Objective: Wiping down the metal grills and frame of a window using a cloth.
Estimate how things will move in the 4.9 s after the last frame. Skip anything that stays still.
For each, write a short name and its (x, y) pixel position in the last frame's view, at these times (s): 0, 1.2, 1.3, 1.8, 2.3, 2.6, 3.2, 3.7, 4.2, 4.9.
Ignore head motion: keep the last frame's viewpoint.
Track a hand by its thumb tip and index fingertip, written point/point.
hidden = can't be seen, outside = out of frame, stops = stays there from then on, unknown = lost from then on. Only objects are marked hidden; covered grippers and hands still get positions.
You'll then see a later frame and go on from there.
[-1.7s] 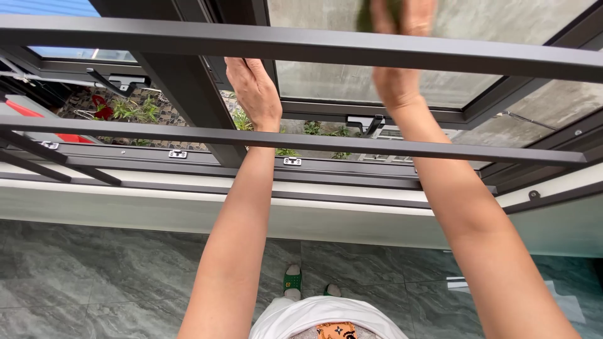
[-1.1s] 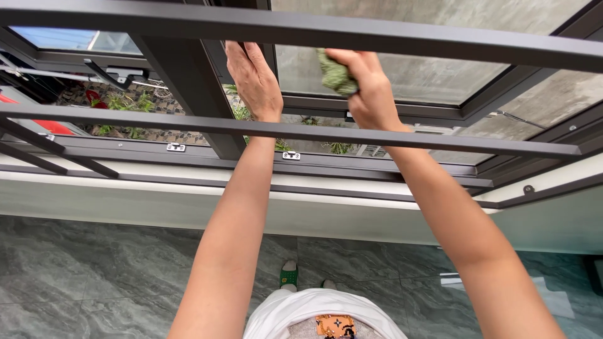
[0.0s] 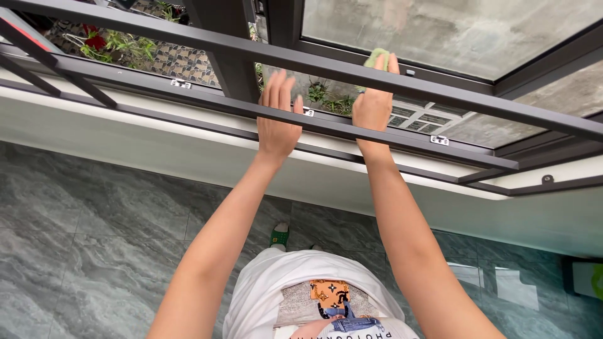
green cleaning cloth: (377, 61) (337, 51) (320, 48) (361, 92) (420, 61) (413, 58) (477, 77) (397, 93) (424, 150) (379, 136)
left hand: (298, 98)/(297, 83) (295, 108)/(288, 86) (292, 108)/(290, 86) (302, 111)/(295, 94) (303, 106)/(297, 93) (303, 101)/(296, 88) (295, 100)/(293, 94) (293, 101)/(293, 102) stops
right hand: (374, 97)/(375, 55) (332, 71)/(336, 41) (312, 60)/(324, 36) (375, 113)/(374, 77) (430, 78)/(429, 54) (415, 76)/(413, 58) (473, 89)/(491, 72) (417, 96)/(407, 74) (434, 159)/(431, 136) (392, 145)/(378, 127)

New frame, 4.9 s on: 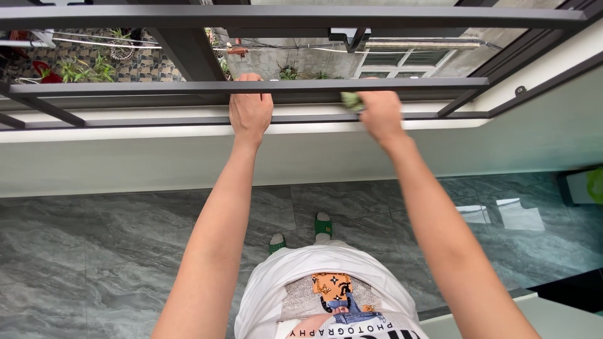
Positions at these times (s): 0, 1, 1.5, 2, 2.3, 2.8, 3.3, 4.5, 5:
green cleaning cloth: (354, 101) (303, 90) (386, 79) (287, 88) (343, 79) (375, 79) (287, 86) (289, 87) (400, 73)
right hand: (368, 106)/(350, 92) (313, 98)/(303, 83) (393, 84)/(387, 78) (293, 97)/(287, 83) (355, 91)/(344, 81) (380, 84)/(376, 80) (300, 98)/(292, 83) (301, 98)/(292, 83) (410, 85)/(398, 74)

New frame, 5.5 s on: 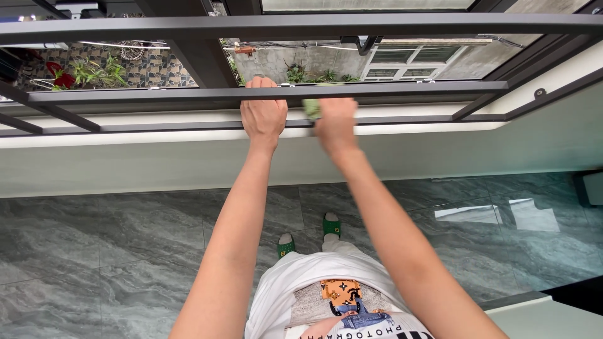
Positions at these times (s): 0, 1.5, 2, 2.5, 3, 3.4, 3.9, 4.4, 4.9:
green cleaning cloth: (314, 109) (303, 130) (425, 128) (298, 131) (410, 126) (373, 131) (440, 130) (359, 102) (281, 101)
left hand: (270, 83)/(271, 92) (273, 88)/(271, 94) (273, 90)/(272, 97) (272, 91)/(270, 95) (272, 89)/(271, 96) (272, 89)/(271, 96) (272, 90)/(272, 97) (274, 99)/(276, 100) (130, 86)/(108, 73)
right hand: (334, 118)/(323, 105) (325, 149)/(303, 115) (435, 139)/(425, 110) (314, 148)/(296, 116) (416, 139)/(403, 114) (383, 142)/(378, 114) (437, 127)/(426, 101) (378, 110)/(362, 77) (308, 114)/(272, 81)

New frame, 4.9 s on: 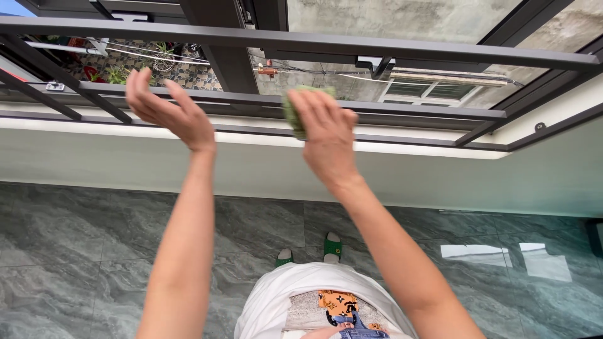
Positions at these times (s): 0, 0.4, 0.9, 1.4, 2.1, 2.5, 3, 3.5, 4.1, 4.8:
green cleaning cloth: (299, 111) (430, 122) (258, 112) (169, 101) (448, 119) (459, 119) (237, 108) (134, 96) (361, 108) (479, 111)
left hand: (163, 85)/(146, 71) (120, 79)/(134, 72) (126, 83)/(134, 75) (132, 81)/(137, 70) (163, 79)/(168, 71) (150, 84)/(162, 75) (135, 90)/(142, 76) (105, 102)/(88, 83) (205, 59)/(209, 67) (183, 60)/(193, 78)
right hand: (323, 126)/(293, 92) (438, 140)/(429, 102) (287, 122)/(257, 89) (192, 99)/(164, 76) (461, 126)/(442, 98) (469, 128)/(462, 105) (261, 121)/(236, 88) (152, 96)/(121, 70) (378, 112)/(360, 87) (471, 132)/(476, 104)

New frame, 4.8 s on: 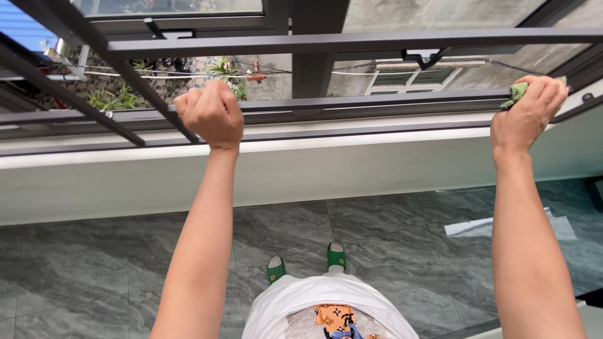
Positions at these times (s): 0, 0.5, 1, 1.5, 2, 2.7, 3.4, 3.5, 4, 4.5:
green cleaning cloth: (520, 92) (315, 109) (290, 112) (486, 98) (522, 91) (287, 111) (481, 104) (523, 103) (456, 124) (415, 114)
left hand: (216, 85)/(225, 102) (216, 86)/(221, 102) (227, 87)/(226, 100) (216, 90)/(222, 104) (214, 87)/(219, 104) (217, 88)/(218, 99) (204, 102)/(210, 110) (199, 103)/(208, 111) (291, 158)/(283, 145) (340, 131)/(328, 110)
right hand: (513, 115)/(517, 85) (333, 109)/(319, 95) (314, 111)/(292, 96) (498, 90)/(493, 80) (520, 112)/(526, 84) (310, 122)/(292, 98) (485, 98)/(485, 87) (521, 94)/(525, 86) (473, 126)/(463, 107) (414, 123)/(410, 115)

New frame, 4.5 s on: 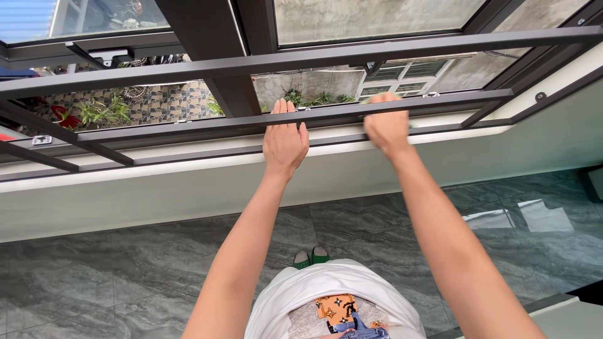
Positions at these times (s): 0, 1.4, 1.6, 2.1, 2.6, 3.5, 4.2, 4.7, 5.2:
green cleaning cloth: (377, 105) (422, 95) (379, 103) (320, 110) (412, 99) (410, 149) (405, 175) (393, 184) (412, 166)
left hand: (303, 123)/(290, 103) (292, 133)/(290, 116) (292, 133)/(290, 116) (286, 133)/(284, 115) (283, 133)/(282, 116) (325, 143)/(331, 123) (379, 177)/(368, 164) (378, 163)/(383, 164) (371, 166)/(364, 157)
right hand: (377, 114)/(372, 106) (418, 114)/(407, 102) (380, 117)/(368, 111) (315, 130)/(312, 118) (414, 112)/(400, 101) (437, 133)/(419, 132) (439, 154)/(443, 157) (459, 153)/(419, 157) (437, 154)/(422, 147)

